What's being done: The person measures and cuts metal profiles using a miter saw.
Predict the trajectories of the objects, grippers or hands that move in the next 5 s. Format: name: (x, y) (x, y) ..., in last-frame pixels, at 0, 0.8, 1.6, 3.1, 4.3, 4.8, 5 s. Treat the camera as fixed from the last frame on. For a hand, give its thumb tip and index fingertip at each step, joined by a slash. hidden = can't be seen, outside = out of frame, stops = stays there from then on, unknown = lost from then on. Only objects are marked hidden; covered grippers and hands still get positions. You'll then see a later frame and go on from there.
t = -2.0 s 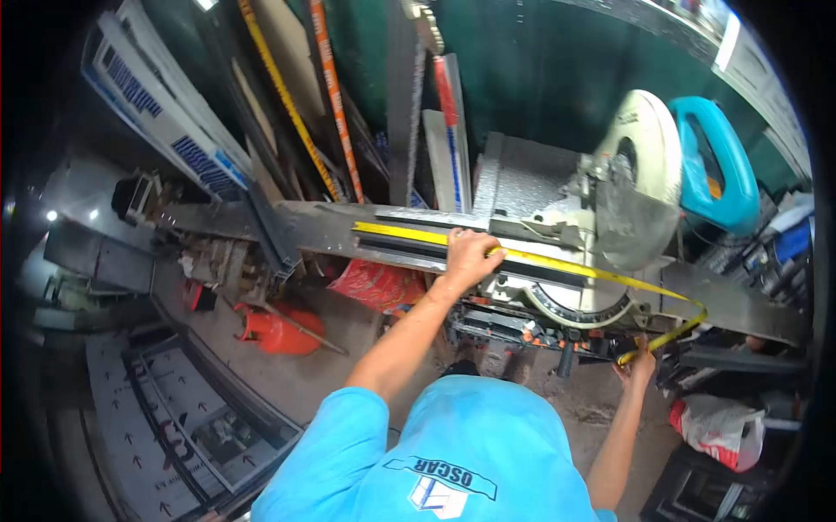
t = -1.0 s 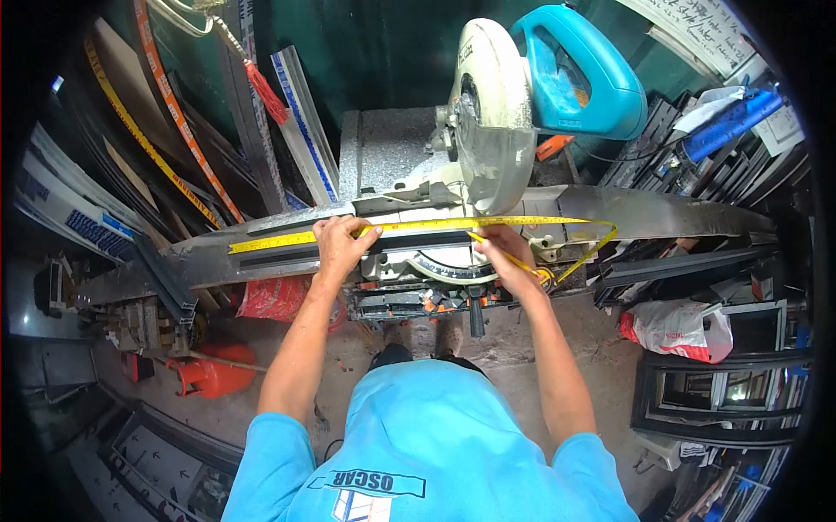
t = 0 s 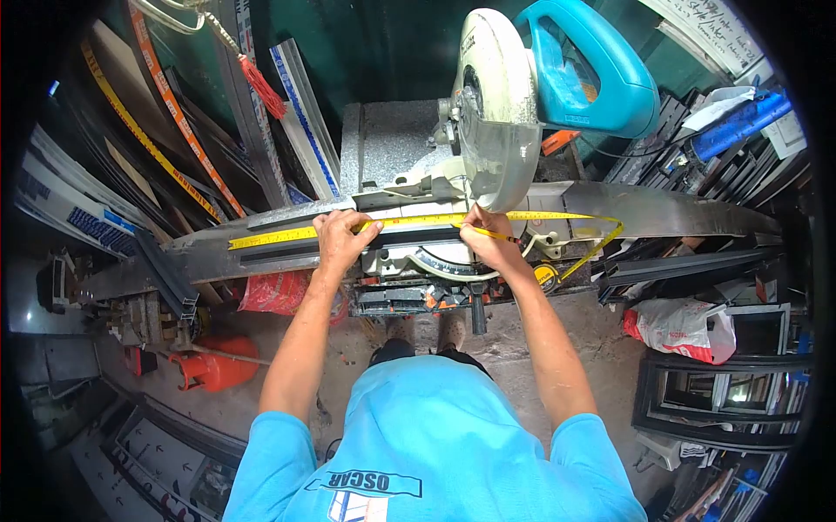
yellow tape measure: (434, 219) (434, 219) (437, 219) (453, 218) (420, 316) (547, 320) (563, 300)
yellow pencil: (490, 234) (486, 233) (486, 233) (561, 283) (555, 376) (555, 320) (568, 300)
short black metal profile with orange film: (355, 243) (358, 241) (361, 241) (361, 242) (391, 243) (391, 243) (368, 243)
left hand: (382, 226)/(371, 224) (381, 227)/(371, 224) (381, 227)/(370, 223) (380, 227)/(372, 224) (349, 276)/(340, 267) (473, 304)/(473, 290) (402, 246)/(396, 222)
right hand: (466, 228)/(470, 229) (465, 228)/(470, 229) (466, 228)/(471, 231) (527, 264)/(571, 274) (537, 385)/(538, 365) (538, 327)/(548, 306) (554, 306)/(562, 288)

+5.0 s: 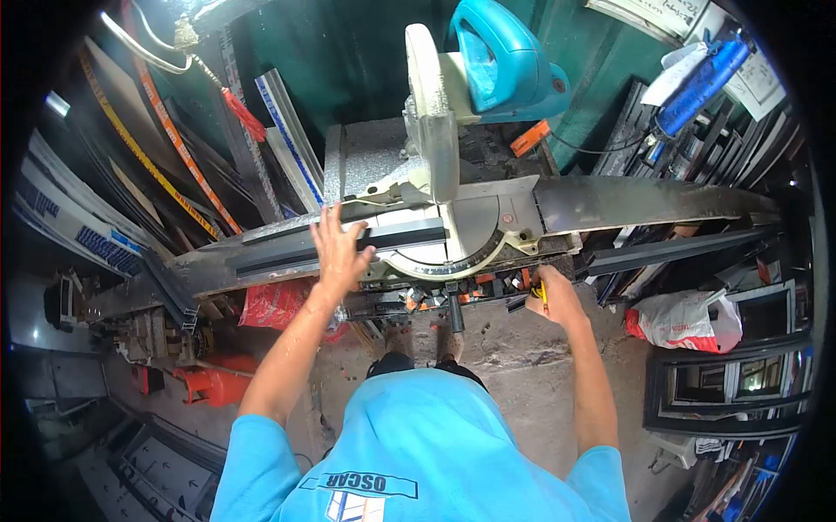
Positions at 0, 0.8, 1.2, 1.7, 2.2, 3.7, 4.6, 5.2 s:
yellow pencil: (545, 292) (601, 246) (577, 221) (527, 176) (523, 197) (574, 151) (564, 191) (562, 194)
short black metal profile with orange film: (340, 245) (339, 230) (328, 229) stops
Makita miter saw with teal handle: (460, 91) (460, 91) (463, 93) (473, 159) (468, 170) (457, 164) (457, 176) (450, 178)
left hand: (375, 250)/(368, 228) (381, 229)/(376, 212) (381, 230)/(370, 215) (382, 230)/(372, 215) (383, 230)/(372, 214) (376, 225)/(373, 216) unknown
right hand: (530, 299)/(538, 281) (571, 200)/(569, 186) (456, 5)/(475, 20) (486, 138)/(505, 127) (488, 155)/(509, 140) (523, 105)/(503, 147) (524, 144)/(509, 178) (524, 144)/(508, 181)

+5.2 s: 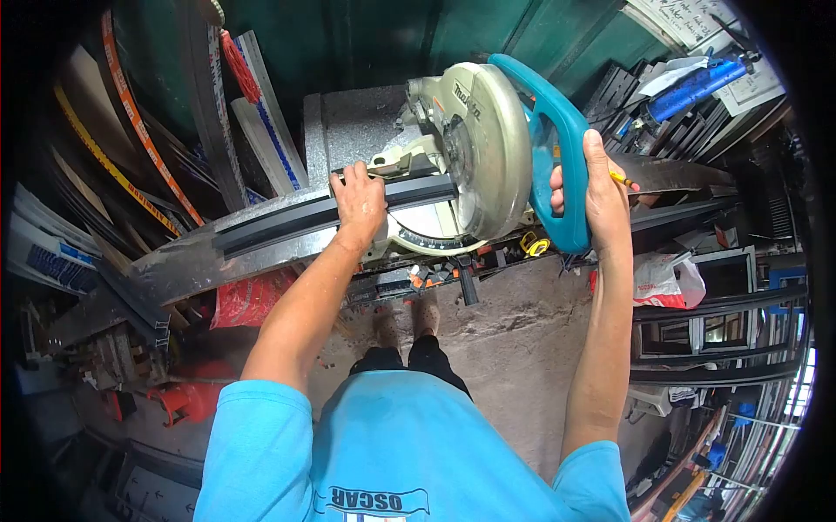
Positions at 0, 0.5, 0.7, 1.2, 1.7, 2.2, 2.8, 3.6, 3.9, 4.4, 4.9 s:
yellow pencil: (622, 179) (610, 198) (601, 210) (580, 235) (573, 235) (556, 242) (573, 111) (480, 189) (505, 196) (537, 206) (522, 322)
short black metal profile with orange film: (334, 211) (335, 211) (335, 208) (335, 210) (332, 210) (330, 208) (328, 211) (336, 205) (326, 210) (331, 210) (330, 237)
Makita miter saw with teal handle: (507, 151) (510, 161) (510, 165) (516, 165) (519, 171) (512, 172) (515, 139) (501, 75) stops
small black profile offcut: hidden hidden hidden hidden hidden hidden hidden (465, 170) (495, 173) (537, 182) hidden
left hand: (383, 204)/(376, 190) (382, 205)/(377, 189) (382, 205)/(377, 189) (381, 207)/(376, 187) (382, 206)/(376, 188) (381, 206)/(374, 187) (383, 207)/(375, 184) (381, 207)/(374, 188) (380, 207)/(376, 186) (383, 208)/(376, 191) (359, 239)/(366, 216)
right hand: (595, 131)/(565, 160) (592, 149)/(559, 180) (588, 164)/(556, 190) (573, 191)/(544, 201) (569, 195)/(542, 206) (555, 209)/(535, 210) (580, 96)/(548, 126) (472, 194)/(473, 170) (495, 176)/(501, 163) (531, 184)/(531, 172) (501, 318)/(497, 309)

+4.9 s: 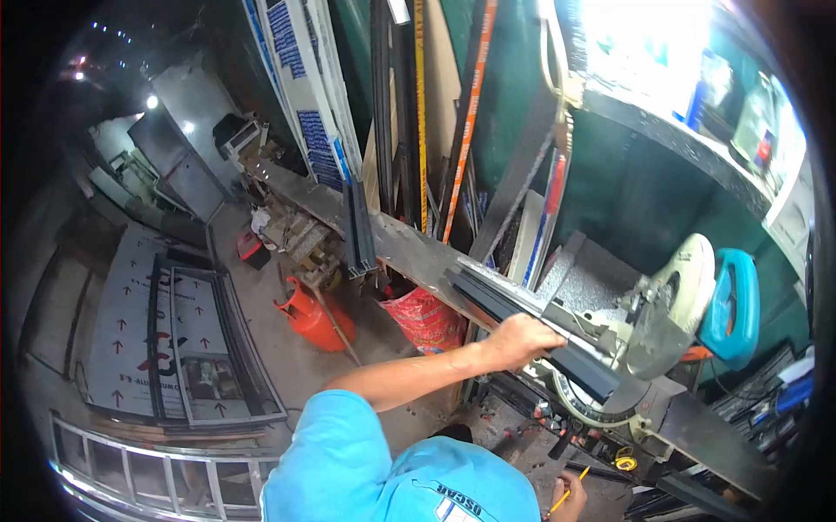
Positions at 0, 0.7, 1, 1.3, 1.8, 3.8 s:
yellow pencil: (568, 492) (423, 304) (388, 295) (437, 338) (478, 398) hidden
short black metal profile with orange film: (529, 331) (384, 245) (371, 242) (364, 231) (363, 231) hidden
left hand: (542, 348)/(557, 339) (355, 233)/(365, 230) (368, 233)/(345, 222) (364, 221)/(347, 211) (368, 223)/(352, 209) (524, 470)/(530, 467)
right hand: (560, 476)/(563, 470) (399, 315)/(421, 296) (366, 311)/(392, 274) (412, 346)/(439, 319) (458, 395)/(481, 382) outside

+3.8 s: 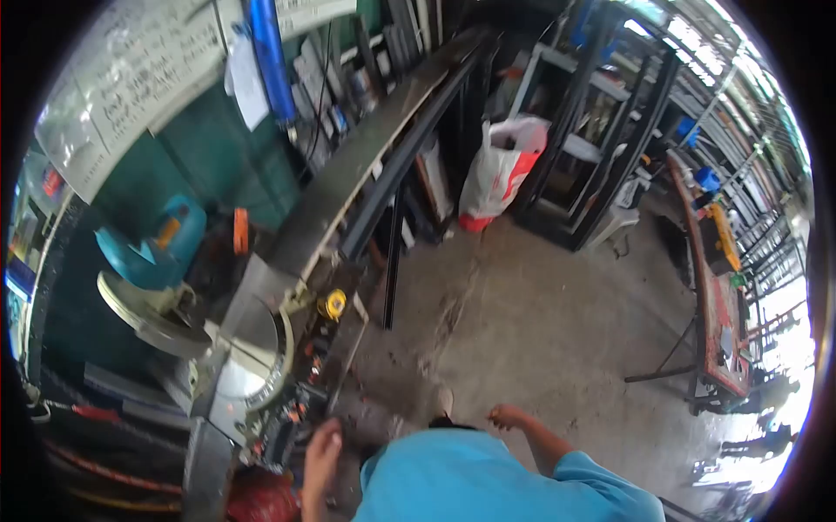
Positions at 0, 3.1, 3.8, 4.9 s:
yellow pencil: hidden hidden (403, 100) (322, 190)
long black metal profile: (411, 150) (427, 57) (333, 163) (300, 230)
left hand: (338, 437)/(340, 425) (327, 229)/(295, 218) (305, 241)/(284, 245) (519, 339)/(522, 346)
right hand: (484, 418)/(490, 421) (431, 72)/(417, 79) (405, 108)/(393, 96) (321, 200)/(312, 194)

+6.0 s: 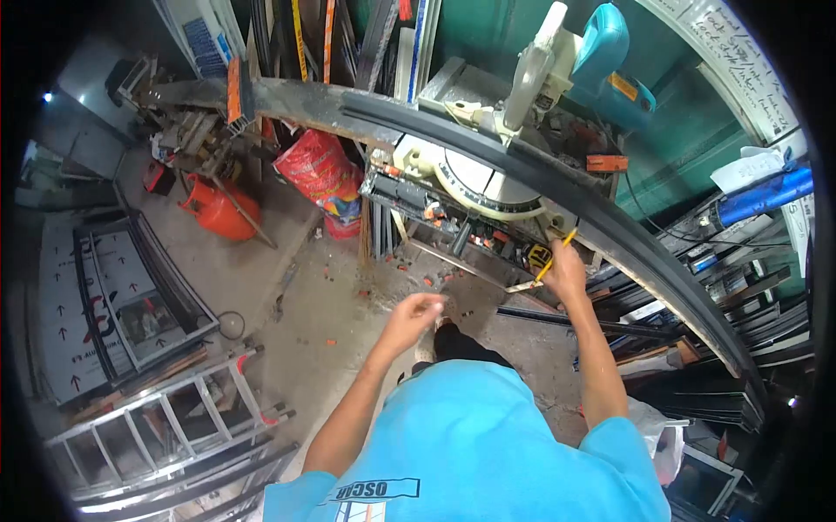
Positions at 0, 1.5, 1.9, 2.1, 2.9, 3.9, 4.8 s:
yellow tape measure: (538, 258) (445, 117) (455, 123) (450, 123) (427, 121) (432, 141) (430, 140)
yellow pencil: (555, 256) (544, 187) (545, 177) (559, 184) (581, 188) (485, 158) (490, 153)
long black metal profile: (588, 209) (578, 177) (581, 183) (578, 177) (533, 148) stops
left hand: (444, 301)/(444, 296) (397, 109)/(398, 89) (405, 122)/(420, 93) (392, 120)/(407, 94) (483, 186)/(501, 155) (499, 202)/(519, 194) (494, 187)/(517, 185)
right hand: (536, 269)/(550, 248) (537, 178)/(546, 164) (542, 178)/(546, 153) (553, 185)/(559, 165) (570, 190)/(578, 178) (473, 143)/(473, 141) (471, 137)/(475, 141)

